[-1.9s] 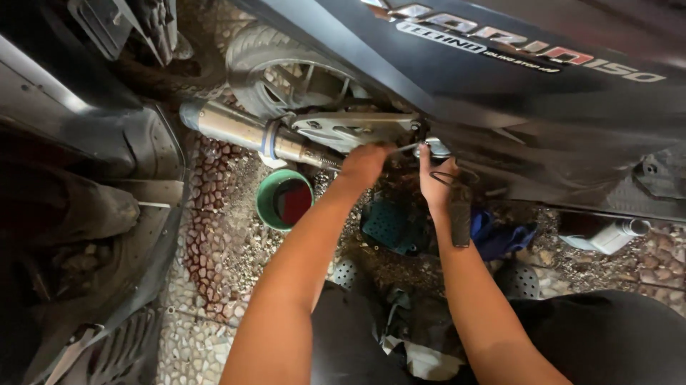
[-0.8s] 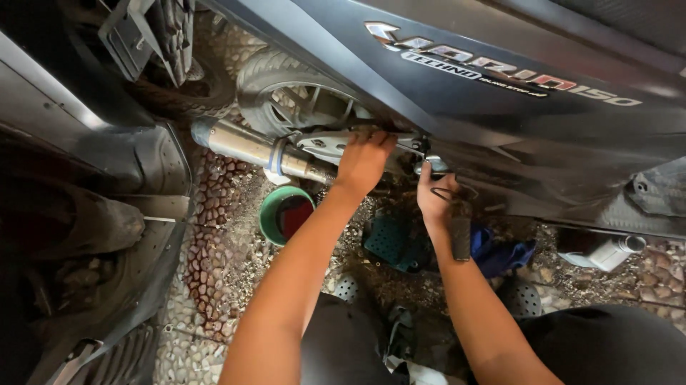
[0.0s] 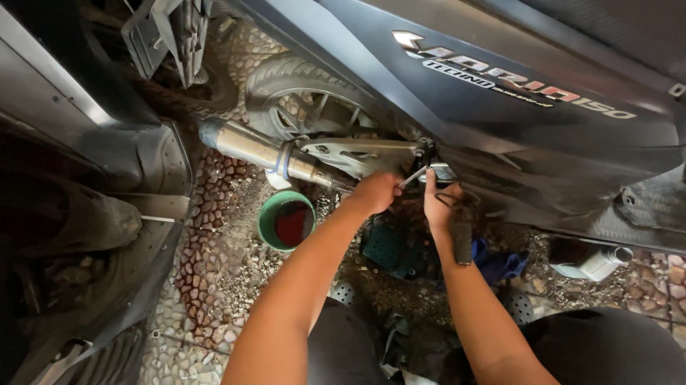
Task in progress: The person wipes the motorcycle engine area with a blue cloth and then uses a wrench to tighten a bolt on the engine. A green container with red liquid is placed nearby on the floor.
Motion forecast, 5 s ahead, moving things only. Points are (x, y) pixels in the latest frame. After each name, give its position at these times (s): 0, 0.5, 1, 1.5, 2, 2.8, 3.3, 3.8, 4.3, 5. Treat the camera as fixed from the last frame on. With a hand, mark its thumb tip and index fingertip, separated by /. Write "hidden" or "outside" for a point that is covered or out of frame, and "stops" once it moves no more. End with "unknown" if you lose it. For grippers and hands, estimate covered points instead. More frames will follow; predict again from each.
silver metal wrench: (412, 178) (408, 164) (409, 160) (421, 161) (415, 157) (411, 185) (407, 182) (407, 180) (403, 190) (415, 162)
left hand: (390, 193)/(401, 189) (382, 170)/(399, 158) (391, 164)/(404, 152) (403, 168)/(421, 151) (398, 161)/(403, 153) (398, 206)/(400, 201) (390, 200)/(396, 196) (389, 200)/(396, 193) (377, 195)/(394, 186) (396, 173)/(408, 156)
right hand: (429, 169)/(456, 167) (430, 170)/(446, 176) (428, 172)/(441, 178) (430, 171)/(440, 173) (430, 172)/(442, 185) (424, 174)/(433, 186) (425, 174)/(437, 174) (427, 175)/(441, 170) (426, 180)/(446, 180) (429, 173)/(447, 173)

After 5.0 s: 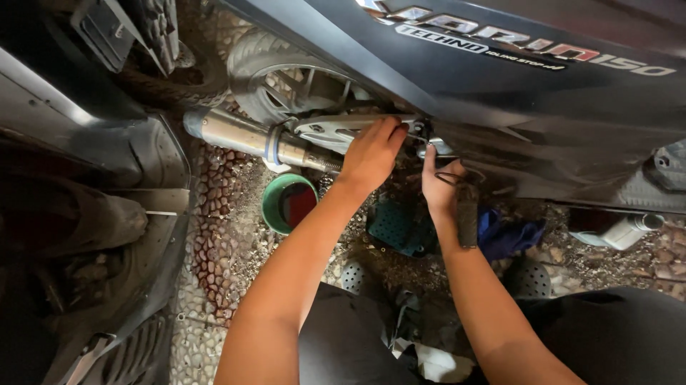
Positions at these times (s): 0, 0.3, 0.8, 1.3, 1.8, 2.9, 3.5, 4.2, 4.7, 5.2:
silver metal wrench: (412, 136) (410, 133) (406, 148) (408, 149) (407, 145) (411, 129) (410, 152) (412, 139) (423, 136) (409, 131)
left hand: (391, 149)/(403, 130) (385, 148)/(403, 125) (376, 158)/(388, 148) (387, 158)/(399, 152) (382, 156)/(395, 141) (382, 143)/(402, 117) (386, 162)/(394, 160) (389, 146)/(403, 132) (406, 145)/(411, 132) (385, 137)/(394, 122)
right hand: (431, 146)/(451, 144) (432, 145)/(448, 157) (433, 147)/(448, 161) (428, 146)/(446, 159) (427, 145)/(448, 144) (435, 145)/(452, 157) (432, 143)/(454, 146) (433, 144)/(477, 145) (434, 142)/(464, 141) (434, 142)/(455, 143)

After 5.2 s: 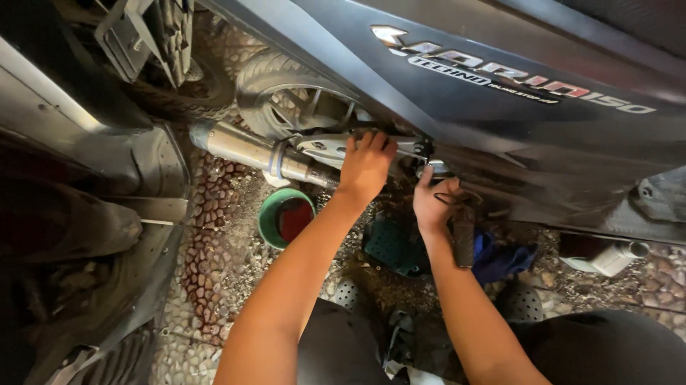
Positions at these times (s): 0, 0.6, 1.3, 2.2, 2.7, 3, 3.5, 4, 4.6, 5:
silver metal wrench: (405, 153) (410, 170) (404, 164) (406, 166) (412, 171) (413, 168) (409, 170) (412, 166) (407, 164) (413, 178)
left hand: (383, 158)/(391, 144) (394, 174)/(407, 169) (382, 169)/(389, 158) (385, 170)/(385, 170) (395, 175)/(408, 167) (392, 174)/(407, 162) (380, 179)/(396, 167) (390, 173)/(400, 158) (383, 169)/(392, 160) (391, 188)/(402, 182)
right hand: (428, 165)/(448, 167) (426, 167)/(449, 169) (430, 172)/(461, 176) (429, 169)/(445, 181) (429, 169)/(450, 175) (431, 168)/(448, 177) (430, 172)/(448, 180) (431, 172)/(454, 179) (432, 174)/(448, 184) (431, 176)/(449, 186)

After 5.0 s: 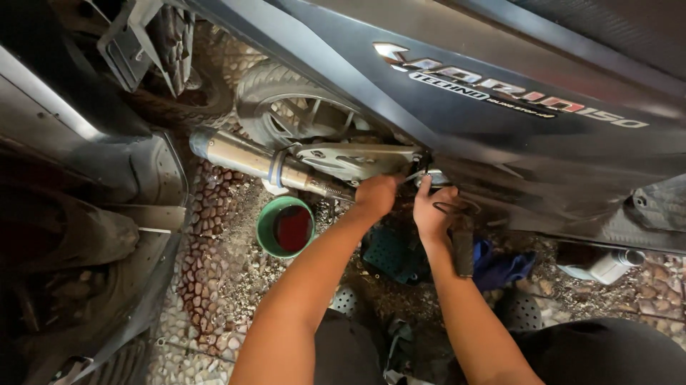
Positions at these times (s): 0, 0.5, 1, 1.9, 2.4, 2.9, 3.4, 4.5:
silver metal wrench: (409, 178) (405, 175) (408, 163) (411, 178) (412, 177) (405, 173) (406, 160) (413, 177)
left hand: (389, 188)/(399, 182) (384, 180)/(394, 172) (383, 169)/(391, 155) (394, 186)/(397, 184) (395, 184)/(398, 186) (379, 181)/(378, 186) (372, 175)/(389, 150) (388, 185)/(404, 177)
right hand: (427, 175)/(445, 185) (425, 173)/(450, 177) (430, 171)/(451, 180) (430, 175)/(452, 184) (432, 174)/(458, 178) (429, 174)/(461, 174) (432, 172)/(454, 177) (432, 173)/(455, 183)

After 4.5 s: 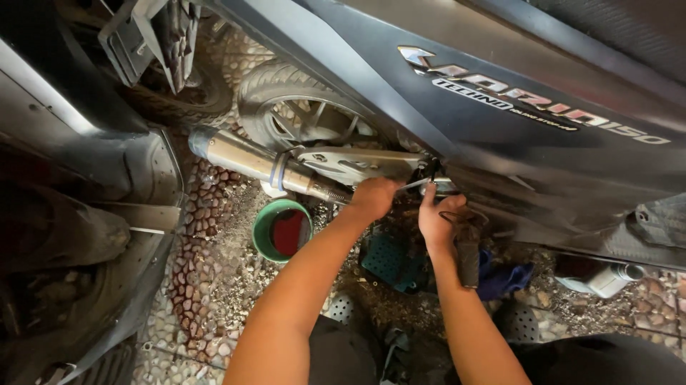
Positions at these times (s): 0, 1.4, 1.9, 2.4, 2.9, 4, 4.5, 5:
silver metal wrench: (412, 185) (414, 168) (412, 183) (408, 186) (417, 176) (410, 185) (409, 186) (409, 173)
left hand: (387, 192)/(402, 185) (388, 173)/(397, 160) (392, 190)/(405, 176) (391, 198)/(403, 191) (396, 186)/(406, 175) (387, 198)/(402, 186) (390, 193)/(404, 179) (380, 178)/(392, 166)

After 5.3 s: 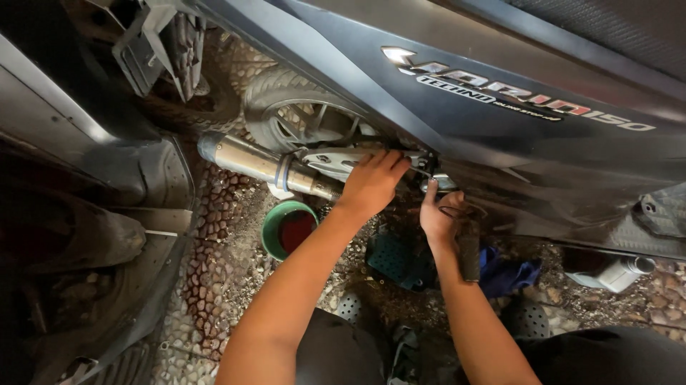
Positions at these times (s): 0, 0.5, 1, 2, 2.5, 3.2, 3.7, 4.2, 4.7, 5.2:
silver metal wrench: (416, 169) (413, 166) (413, 183) (414, 180) (411, 176) (427, 178) (421, 167) (416, 185) stops
left hand: (391, 179)/(405, 163) (383, 174)/(400, 159) (390, 195)/(405, 186) (397, 187)/(407, 180) (384, 185)/(400, 171) (412, 186)/(418, 175) (392, 176)/(407, 160) (398, 193)/(403, 193) (398, 189)/(413, 177) (400, 193)/(420, 175)

